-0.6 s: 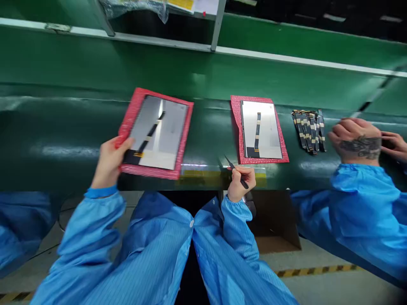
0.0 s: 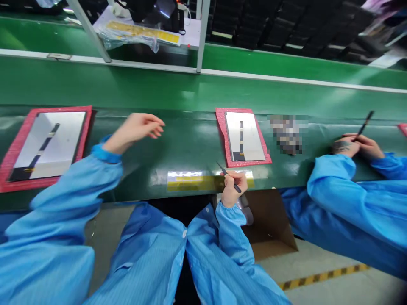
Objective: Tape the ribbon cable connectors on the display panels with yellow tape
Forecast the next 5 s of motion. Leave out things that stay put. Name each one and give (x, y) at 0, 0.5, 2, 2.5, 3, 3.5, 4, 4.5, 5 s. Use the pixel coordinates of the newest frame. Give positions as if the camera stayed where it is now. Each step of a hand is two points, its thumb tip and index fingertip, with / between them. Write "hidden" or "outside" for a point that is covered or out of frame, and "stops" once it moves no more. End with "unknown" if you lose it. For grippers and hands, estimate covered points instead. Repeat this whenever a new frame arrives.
black tweezers: (229, 178) (255, 199) (194, 193) (208, 189) (192, 160) (190, 162) (190, 162) (190, 162) (216, 162)
display panel on pink bubble wrap: (244, 136) (246, 134) (175, 134) (175, 134) (177, 132) stops
left hand: (166, 124)/(162, 129) (236, 134)/(232, 134) (184, 204)/(187, 187) (184, 204)/(187, 187) (166, 166)/(167, 157) (166, 167)/(167, 157) (166, 167)/(167, 156) (170, 168)/(174, 152) (178, 169)/(179, 155)
right hand: (228, 174)/(231, 178) (253, 194)/(256, 201) (188, 190)/(191, 195) (199, 185)/(204, 187) (187, 156)/(192, 159) (186, 159)/(189, 161) (187, 159)/(190, 162) (187, 159)/(190, 161) (213, 159)/(217, 163)

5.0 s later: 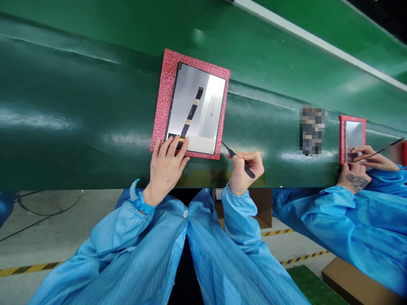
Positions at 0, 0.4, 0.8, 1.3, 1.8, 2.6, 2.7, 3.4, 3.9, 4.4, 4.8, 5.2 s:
black tweezers: (238, 160) (247, 170) (248, 169) (247, 170) (227, 188) (218, 188) (229, 191) (281, 217) (237, 186) (207, 178) stops
display panel on pink bubble wrap: (194, 107) (196, 110) (197, 113) (119, 93) (46, 118) stops
display panel on pink bubble wrap: (354, 141) (354, 141) (354, 141) (354, 141) (354, 141) (354, 141) (354, 141) (263, 123) (202, 135) stops
small yellow tape piece: (181, 141) (181, 141) (181, 140) (101, 128) hidden hidden hidden hidden hidden hidden hidden hidden
small yellow tape piece: hidden hidden hidden hidden hidden hidden hidden (263, 190) (213, 170) (188, 163) stops
left hand: (186, 157)/(189, 139) (175, 149)/(172, 132) (162, 123)/(160, 125) (71, 109)/(57, 94) (118, 149)/(117, 133) (196, 192)/(203, 179) (195, 193)/(201, 179) (248, 135)/(249, 141) (168, 144)/(169, 144) (159, 162)/(164, 158) (172, 173)/(179, 169) (174, 173)/(182, 170)
right hand: (235, 156)/(240, 162) (245, 165)/(250, 172) (247, 165)/(250, 171) (246, 166)/(249, 171) (223, 184)/(225, 189) (214, 184)/(216, 188) (222, 186)/(227, 190) (278, 212)/(286, 221) (235, 184)/(241, 189) (204, 174)/(208, 179) stops

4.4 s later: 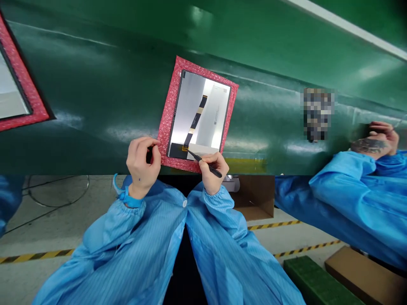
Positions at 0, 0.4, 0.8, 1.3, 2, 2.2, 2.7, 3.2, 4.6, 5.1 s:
black tweezers: (204, 164) (206, 163) (207, 164) (206, 163) (206, 163) (205, 164) (238, 159) (239, 159) (240, 158) (236, 163)
display panel on pink bubble wrap: (198, 116) (198, 116) (198, 116) (198, 116) (198, 116) (198, 116) (198, 116) (198, 116) (143, 108) outside
small yellow tape piece: (184, 148) (185, 149) (184, 149) (185, 148) (186, 148) (187, 149) (187, 150) (187, 150) (122, 144) outside
left hand: (154, 147)/(159, 144) (168, 158)/(175, 155) (170, 159)/(178, 155) (170, 158)/(176, 155) (174, 162)/(186, 151) (180, 165)/(188, 146) (185, 167)/(186, 146) (181, 165)/(185, 147) (109, 112)/(106, 115) (133, 145)/(117, 104)
right hand: (201, 160)/(206, 164) (202, 160)/(206, 164) (203, 160)/(208, 165) (203, 160)/(206, 164) (203, 160)/(207, 165) (202, 161)/(205, 165) (237, 154)/(241, 161) (238, 155)/(241, 161) (239, 154)/(242, 159) (233, 159)/(237, 164)

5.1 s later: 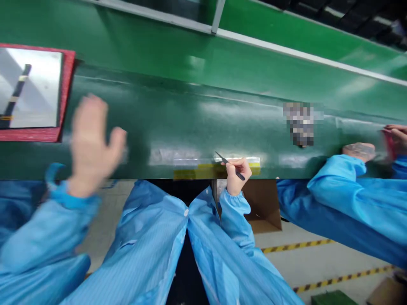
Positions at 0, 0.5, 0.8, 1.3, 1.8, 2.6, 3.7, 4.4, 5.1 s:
black tweezers: (230, 166) (218, 173) (211, 170) (213, 166) (218, 166) (196, 152) stops
small yellow tape piece: hidden hidden hidden (197, 160) (194, 155) (174, 146) (173, 141) stops
left hand: (145, 150)/(138, 120) (201, 186)/(204, 166) (202, 187)/(205, 167) (202, 187)/(205, 167) (207, 181)/(204, 156) (208, 159)/(212, 157) (207, 155)/(212, 158) (204, 155)/(209, 157) (204, 155)/(210, 157)
right hand: (227, 163)/(231, 167) (215, 172)/(216, 175) (207, 168)/(209, 172) (210, 165)/(212, 168) (215, 164)/(223, 166) (199, 152)/(202, 156) (199, 150)/(200, 151) stops

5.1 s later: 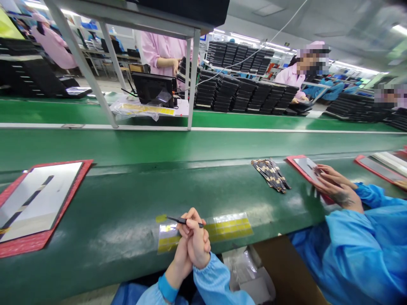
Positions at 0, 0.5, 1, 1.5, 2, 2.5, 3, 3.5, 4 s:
black tweezers: (184, 222) (184, 222) (186, 224) (226, 247) (241, 242) (200, 239) (199, 239) (199, 239) (225, 225)
display panel on pink bubble wrap: (310, 173) (310, 173) (310, 173) (234, 187) (198, 198) (179, 203) stops
small yellow tape piece: (161, 219) (161, 218) (159, 221) (197, 234) (215, 228) (178, 234) (178, 234) (180, 234) (14, 236)
right hand: (187, 220)/(187, 222) (187, 221)/(187, 222) (188, 226)/(191, 225) (227, 245)/(233, 248) (238, 240)/(245, 244) (197, 236)/(202, 239) (195, 237)/(199, 240) (196, 237)/(199, 240) (223, 223)/(227, 227)

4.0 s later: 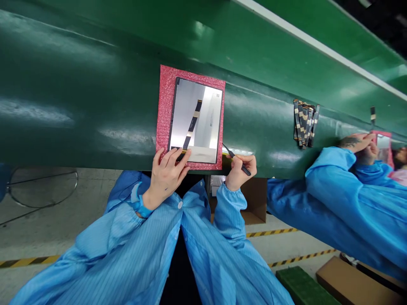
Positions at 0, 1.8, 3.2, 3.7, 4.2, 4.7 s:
black tweezers: (237, 159) (222, 166) (196, 141) (192, 148) stops
small yellow tape piece: hidden hidden (174, 130) (163, 138) stops
left hand: (186, 166)/(191, 151) (144, 139)/(148, 123) (204, 148)/(212, 150) (201, 148)/(209, 154) stops
right hand: (235, 157)/(238, 161) (219, 163)/(221, 165) (198, 145)/(200, 145) (194, 149)/(195, 147) unknown

